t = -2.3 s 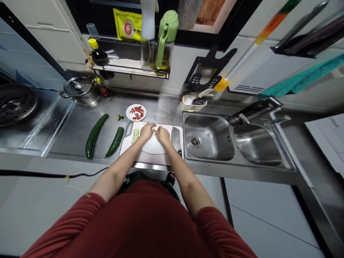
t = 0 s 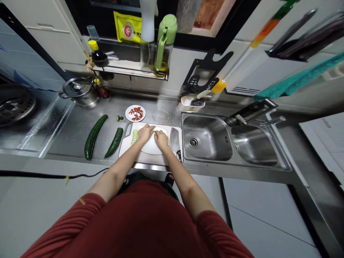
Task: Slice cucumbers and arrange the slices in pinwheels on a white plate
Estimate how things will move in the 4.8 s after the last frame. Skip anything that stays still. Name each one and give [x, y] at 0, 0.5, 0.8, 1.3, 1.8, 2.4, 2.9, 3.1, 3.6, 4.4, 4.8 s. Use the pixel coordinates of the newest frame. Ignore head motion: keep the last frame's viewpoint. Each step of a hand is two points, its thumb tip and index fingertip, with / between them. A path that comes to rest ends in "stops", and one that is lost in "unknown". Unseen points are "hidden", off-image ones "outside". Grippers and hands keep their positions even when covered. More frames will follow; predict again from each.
thin cucumber slice: hidden hidden hidden hidden [134, 143] [134, 143] [133, 144] [136, 143] [147, 140] stops
left hand: [154, 131]/[155, 127] [154, 130]/[155, 127] [153, 130]/[154, 126] [142, 136]/[143, 132] [132, 147]/[130, 143] [133, 147]/[130, 146] [133, 146]/[132, 147] unknown
right hand: [155, 134]/[155, 133] [155, 134]/[155, 133] [156, 134]/[156, 131] [157, 137]/[156, 135] [156, 139]/[155, 136] [157, 141]/[155, 138] [157, 142]/[156, 139] [156, 141]/[155, 138] [149, 138]/[148, 136] [151, 136]/[150, 138] [152, 137]/[151, 139]

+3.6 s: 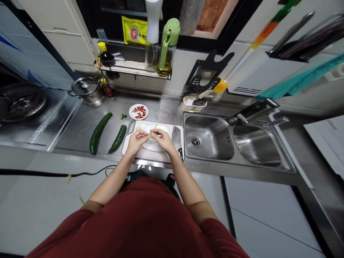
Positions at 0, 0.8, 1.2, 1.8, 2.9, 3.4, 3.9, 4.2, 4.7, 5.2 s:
thin cucumber slice: [150, 135] [151, 134] [151, 134] [149, 132] [157, 129] stops
left hand: [150, 137]/[147, 135] [149, 130]/[154, 132] [151, 134]/[151, 128] [152, 133]/[149, 126] [153, 130]/[154, 128] [153, 129]/[154, 129] [153, 129]/[154, 128] [154, 129]/[155, 128] [154, 132]/[158, 130] [155, 132]/[158, 130]
right hand: [152, 133]/[151, 132] [154, 131]/[153, 133] [155, 133]/[154, 135] [156, 133]/[154, 134] [160, 128]/[159, 129] [160, 127]/[159, 129] [160, 128]/[159, 128] [160, 127]/[159, 127] [162, 129]/[162, 128] [162, 129]/[163, 128]

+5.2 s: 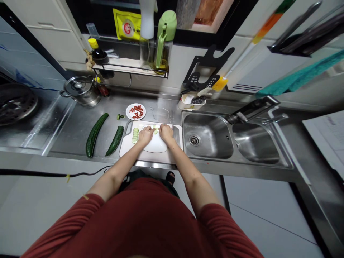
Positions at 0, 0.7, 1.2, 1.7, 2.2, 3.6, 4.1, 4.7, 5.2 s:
left hand: [153, 133]/[156, 130] [153, 133]/[156, 131] [153, 133]/[155, 131] [154, 133]/[156, 131] [153, 133]/[156, 131] [142, 135]/[143, 132] [134, 142]/[133, 137] [134, 143]/[131, 142] [133, 142]/[132, 141]
right hand: [160, 129]/[161, 128] [160, 129]/[161, 128] [158, 130]/[160, 128] [158, 130]/[160, 128] [158, 130]/[160, 128] [161, 131]/[160, 131] [160, 138]/[158, 138] [161, 141]/[159, 141] [162, 142]/[161, 142]

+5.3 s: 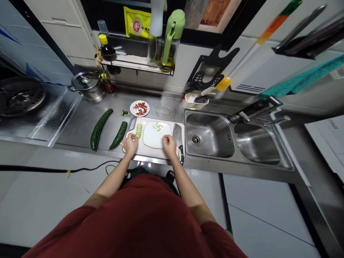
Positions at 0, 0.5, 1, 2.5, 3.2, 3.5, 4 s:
thin cucumber slice: [138, 136] [137, 136] hidden [158, 125] [157, 123] [157, 123] [161, 124]
right hand: [165, 138]/[163, 138] [165, 139]/[163, 139] [161, 134]/[160, 133] [162, 125]/[160, 126] [161, 129]/[159, 128] [161, 128]/[160, 129] [164, 129]/[163, 130]

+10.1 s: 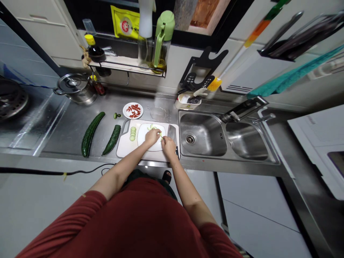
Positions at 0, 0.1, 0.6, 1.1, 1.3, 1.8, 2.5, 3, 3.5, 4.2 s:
thin cucumber slice: [132, 138] [132, 138] [132, 138] [132, 138] [132, 138] [132, 138] [132, 138] [138, 137] [148, 139] [151, 140]
left hand: [158, 135]/[161, 133] [158, 135]/[161, 133] [159, 136]/[161, 133] [150, 139]/[151, 137] [139, 140]/[139, 138] [132, 139]/[128, 137] [131, 140]/[130, 138] [138, 137]/[136, 136] [148, 138]/[146, 135] [150, 139]/[149, 135]
right hand: [163, 140]/[163, 139] [163, 140]/[163, 139] [163, 140]/[163, 139] [164, 140]/[163, 139] [164, 140]/[162, 139] [163, 139]/[161, 139] [164, 140]/[161, 139] [162, 140]/[160, 140] [154, 138]/[153, 137] [153, 137]/[152, 139]

